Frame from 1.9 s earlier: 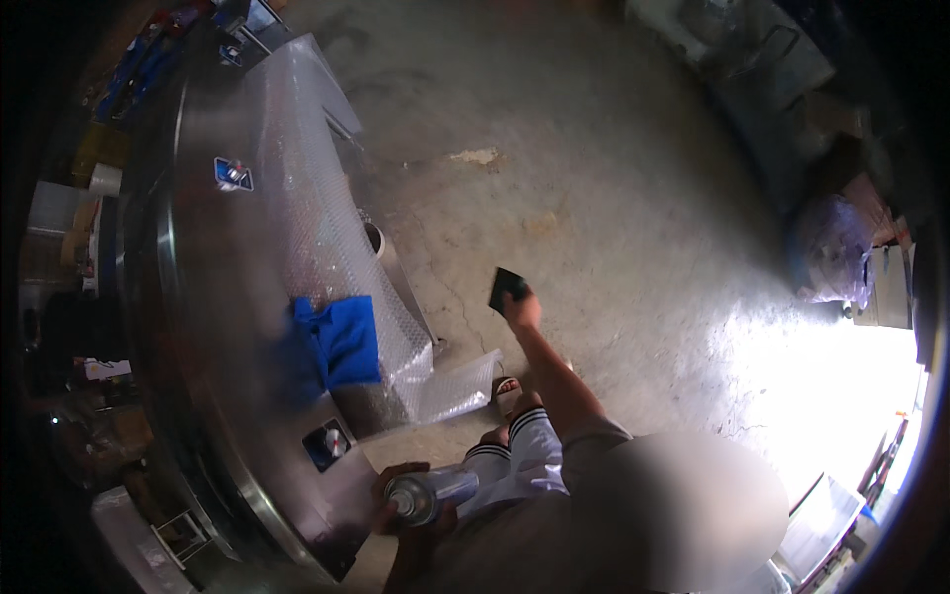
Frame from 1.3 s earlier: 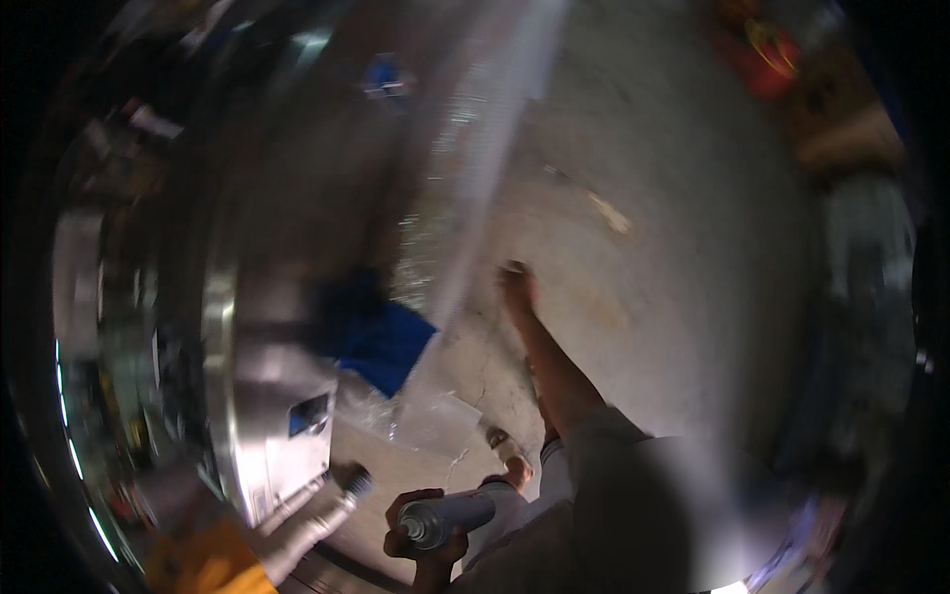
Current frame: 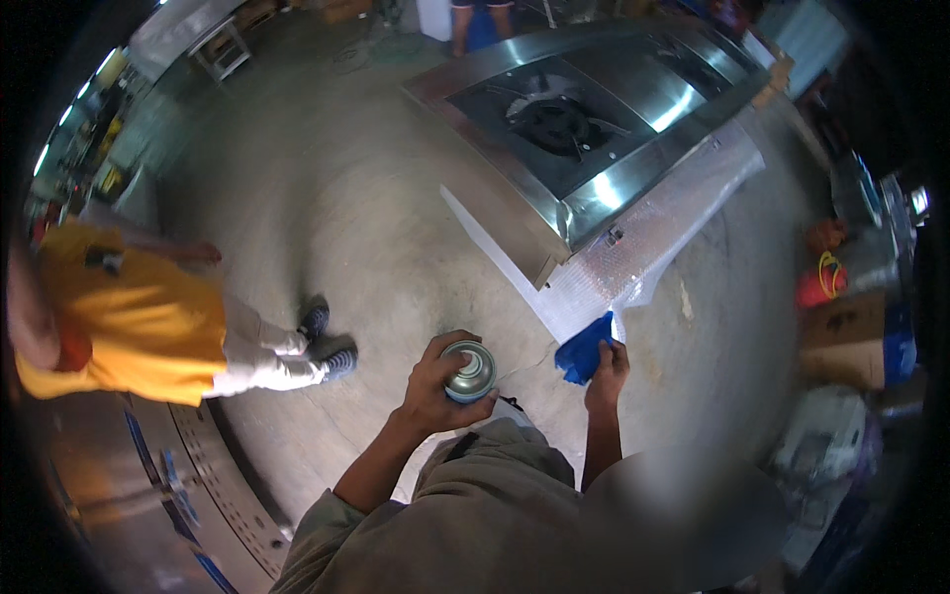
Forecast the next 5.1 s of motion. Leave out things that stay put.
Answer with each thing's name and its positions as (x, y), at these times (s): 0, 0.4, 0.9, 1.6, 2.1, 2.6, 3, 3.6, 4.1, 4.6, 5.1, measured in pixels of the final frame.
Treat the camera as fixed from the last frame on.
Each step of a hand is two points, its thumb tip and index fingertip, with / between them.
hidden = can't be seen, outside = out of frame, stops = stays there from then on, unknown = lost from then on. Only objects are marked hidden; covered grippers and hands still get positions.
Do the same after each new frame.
light blue aerosol spray can: (469, 373) (449, 318) (395, 240) (366, 171) (360, 182) (400, 197) (424, 208) (429, 232) (395, 193) (358, 164) (356, 149)
blue microfiber cloth: (585, 350) (534, 313) (529, 286) (483, 210) (475, 190) (427, 245) (404, 252) (402, 250) (415, 260) (409, 268) (371, 241)
left hand: (494, 394)/(469, 357) (455, 348)/(460, 308) (383, 265)/(412, 232) (350, 178)/(384, 154) (342, 183)/(377, 160) (402, 197)/(433, 168) (439, 215)/(463, 190) (439, 244)/(470, 222) (400, 201)/(429, 175) (357, 175)/(388, 149) (352, 167)/(380, 135)
right hand: (602, 342)/(600, 341) (543, 317)/(540, 318) (533, 290)/(540, 296) (471, 195)/(499, 219) (459, 185)/(475, 191) (431, 262)/(433, 250) (407, 268)/(410, 258) (405, 268)/(408, 256) (417, 281)/(426, 270) (401, 274)/(399, 270) (365, 299)/(380, 272)

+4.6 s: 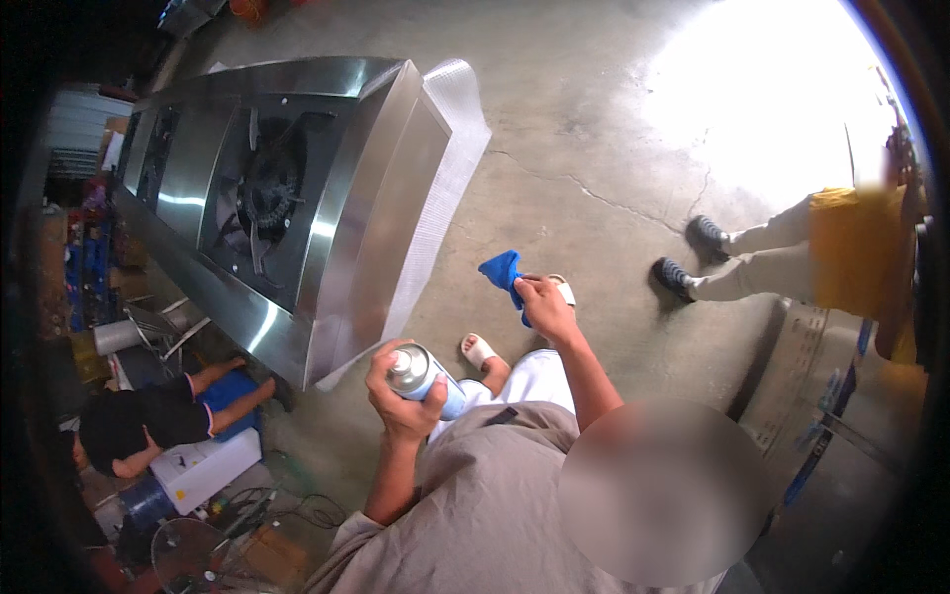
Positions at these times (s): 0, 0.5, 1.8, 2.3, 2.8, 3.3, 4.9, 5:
light blue aerosol spray can: (427, 382) (411, 388) (367, 426) (373, 424) (385, 401) (402, 387) (386, 504) (386, 504)
blue microfiber cloth: (506, 276) (514, 303) (394, 258) (388, 240) (387, 234) (392, 181) (369, 316) (352, 317)
left hand: (442, 377)/(390, 352) (436, 382)/(377, 364) (398, 434)/(345, 410) (391, 435)/(336, 410) (400, 419)/(335, 389) (412, 408)/(341, 374) (392, 509)/(350, 498) (395, 511)/(352, 501)
right hand: (518, 279)/(514, 289) (579, 269)/(540, 271) (403, 292)/(383, 275) (371, 256)/(382, 211) (375, 229)/(390, 189) (370, 195)/(382, 156) (372, 289)/(386, 263) (339, 315)/(354, 283)

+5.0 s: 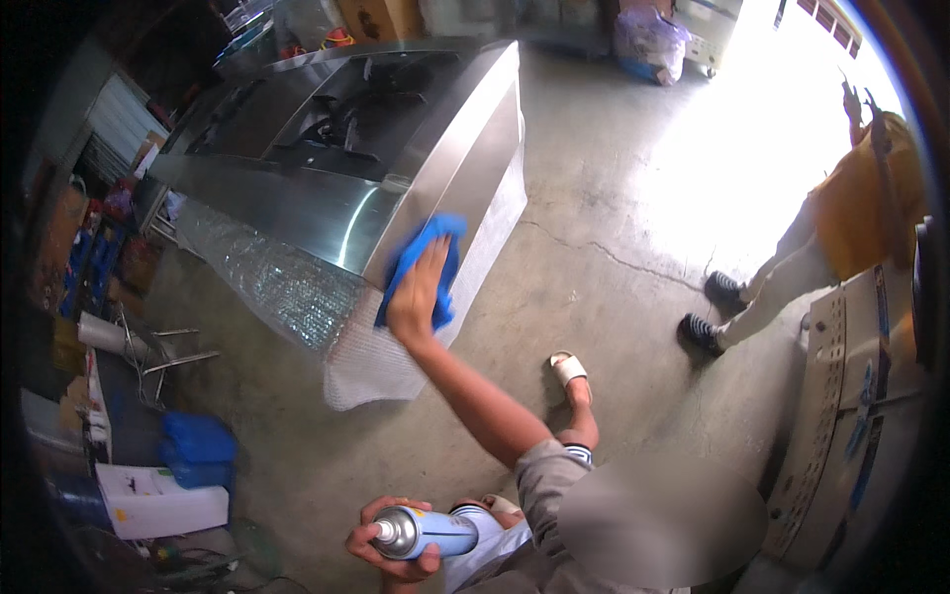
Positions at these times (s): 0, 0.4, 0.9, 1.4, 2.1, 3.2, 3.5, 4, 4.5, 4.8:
light blue aerosol spray can: (425, 533) (474, 446) (470, 398) (500, 387) (419, 289) (515, 234) (550, 174) (568, 100) (579, 83) (576, 130)
blue microfiber cloth: (425, 270) (440, 297) (485, 229) (473, 259) (499, 160) (526, 107) (532, 96) (533, 96) (548, 69) (515, 65)
left hand: (438, 547)/(367, 523) (481, 451)/(419, 419) (476, 402)/(407, 374) (497, 397)/(407, 365) (444, 276)/(350, 259) (506, 216)/(446, 223) (545, 165)/(491, 155) (572, 101)/(528, 77) (590, 84)/(545, 61) (598, 137)/(548, 106)
right hand: (411, 261)/(437, 230) (425, 301)/(452, 272) (477, 226)/(497, 208) (468, 243)/(478, 232) (480, 171)/(493, 143) (517, 90)/(528, 82) (526, 75)/(531, 74) (537, 72)/(512, 84) (569, 52)/(533, 56) (510, 82)/(491, 68)

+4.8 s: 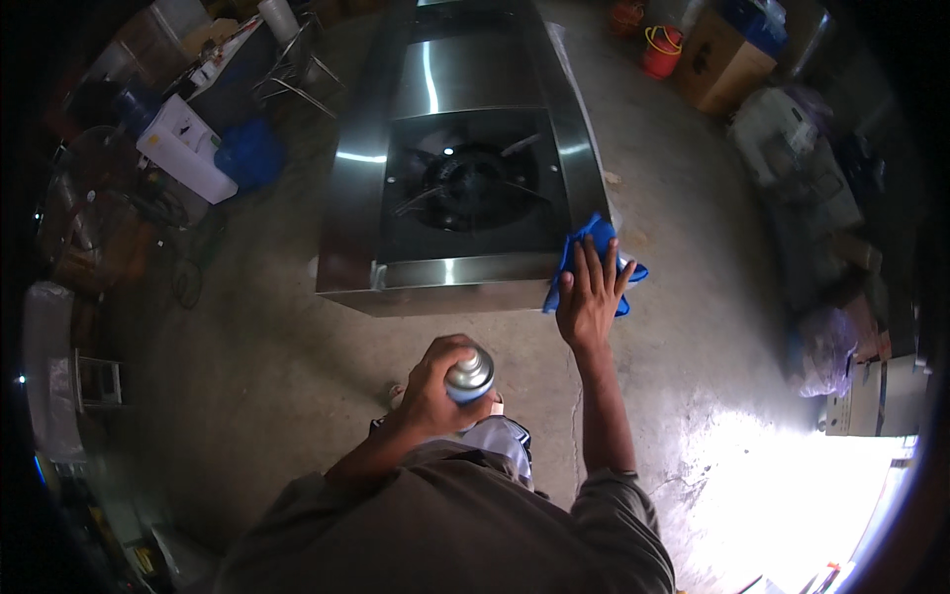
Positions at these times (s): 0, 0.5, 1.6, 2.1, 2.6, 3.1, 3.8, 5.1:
light blue aerosol spray can: (469, 377) (315, 412) (252, 385) (265, 301) (259, 237) (232, 218) (285, 202) (291, 245)
blue microfiber cloth: (594, 267) (365, 285) (460, 297) (603, 296) (499, 304) (421, 316) (369, 295) (375, 290)
left hand: (490, 393)/(469, 350) (343, 436)/(309, 393) (271, 415)/(241, 363) (268, 343)/(261, 281) (247, 277)/(260, 222) (222, 253)/(233, 204) (297, 217)/(302, 173) (306, 257)/(311, 215)
right hand: (566, 275)/(577, 245) (327, 311)/(325, 277) (442, 284)/(472, 263) (631, 277)/(659, 290) (539, 286)/(575, 307) (459, 291)/(496, 317) (366, 292)/(395, 284) (355, 291)/(386, 277)

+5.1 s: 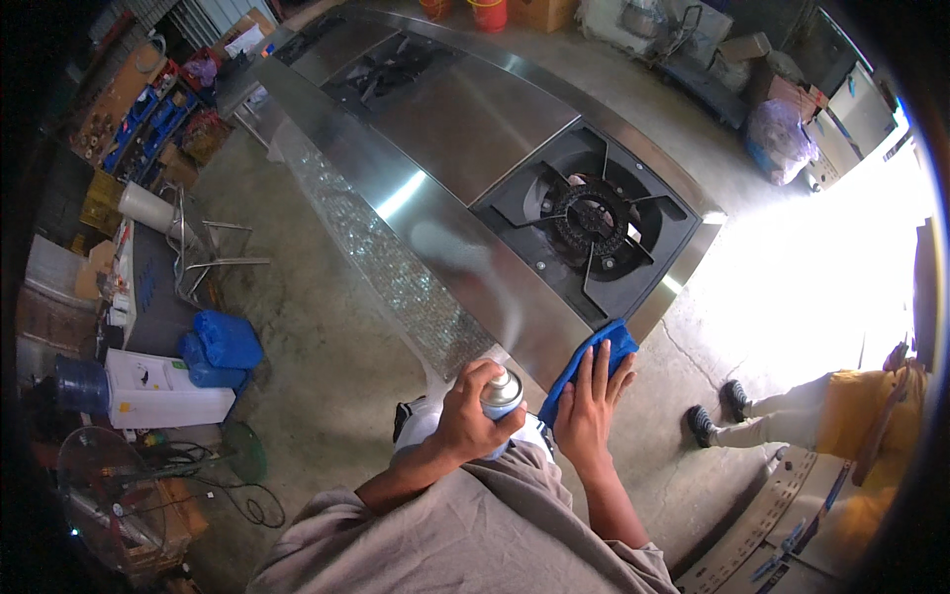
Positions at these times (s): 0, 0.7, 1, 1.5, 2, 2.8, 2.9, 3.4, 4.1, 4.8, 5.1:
light blue aerosol spray can: (499, 407) (377, 263) (411, 300) (387, 352) (303, 325) (336, 344) (322, 342) (295, 318) (298, 321) (374, 339) (339, 337)
blue microfiber cloth: (591, 370) (585, 360) (586, 362) (561, 344) (379, 173) (532, 311) (458, 255) (388, 178) (385, 165) (577, 353) (427, 210)
left hand: (521, 403)/(495, 363) (385, 234)/(348, 213) (421, 274)/(384, 247) (404, 341)/(360, 311) (322, 329)/(287, 306) (354, 355)/(317, 319) (340, 356)/(307, 321) (318, 329)/(283, 298) (322, 337)/(278, 305) (392, 362)/(351, 310) (361, 359)/(317, 317)
right hand: (571, 387)/(589, 353) (566, 386)/(574, 349) (565, 388)/(575, 349) (521, 369)/(512, 324) (347, 177)/(343, 150) (493, 342)/(491, 295) (429, 275)/(426, 231) (359, 191)/(360, 161) (346, 171)/(347, 142) (522, 385)/(528, 337) (381, 217)/(381, 182)

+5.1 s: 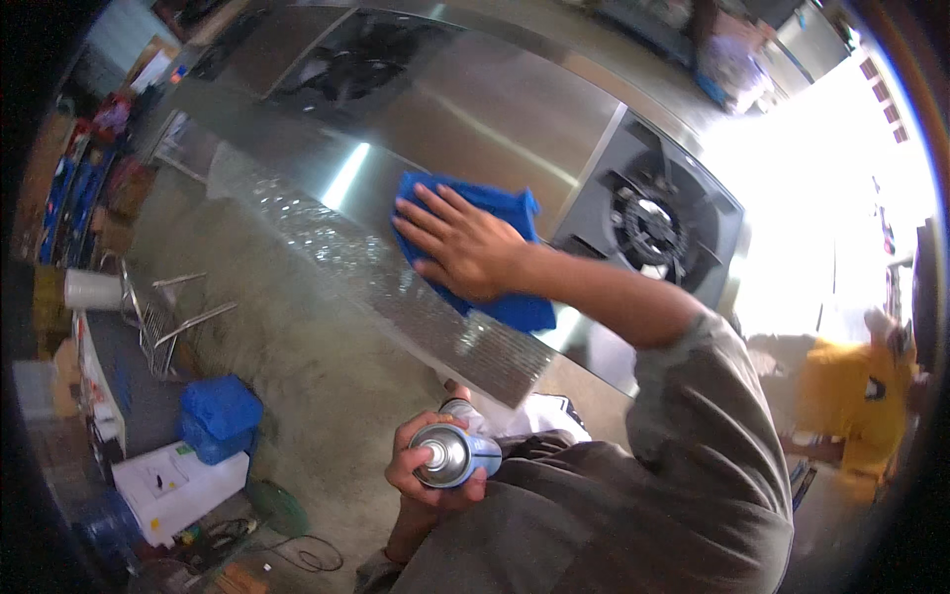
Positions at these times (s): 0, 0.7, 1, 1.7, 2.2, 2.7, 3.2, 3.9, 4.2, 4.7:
light blue aerosol spray can: (456, 454) (429, 451) (524, 449) (252, 248) (217, 196) (189, 158) (162, 129) (146, 152) (144, 149) (135, 159)
blue microfiber cloth: (475, 247) (484, 262) (662, 364) (357, 172) (307, 148) (248, 118) (234, 115) (218, 110) (206, 99) (202, 103)
left hand: (487, 464)/(422, 447) (460, 456)/(392, 442) (542, 461)/(494, 431) (265, 231)/(226, 219) (226, 178)/(205, 169) (195, 142)/(181, 139) (168, 118)/(157, 116) (154, 152)/(143, 144) (152, 148)/(141, 140) (144, 158)/(131, 151)
right hand: (418, 267)/(399, 219) (445, 285)/(427, 233) (635, 405)/(633, 359) (320, 196)/(309, 158) (287, 171)/(285, 137) (229, 137)/(232, 111) unknown

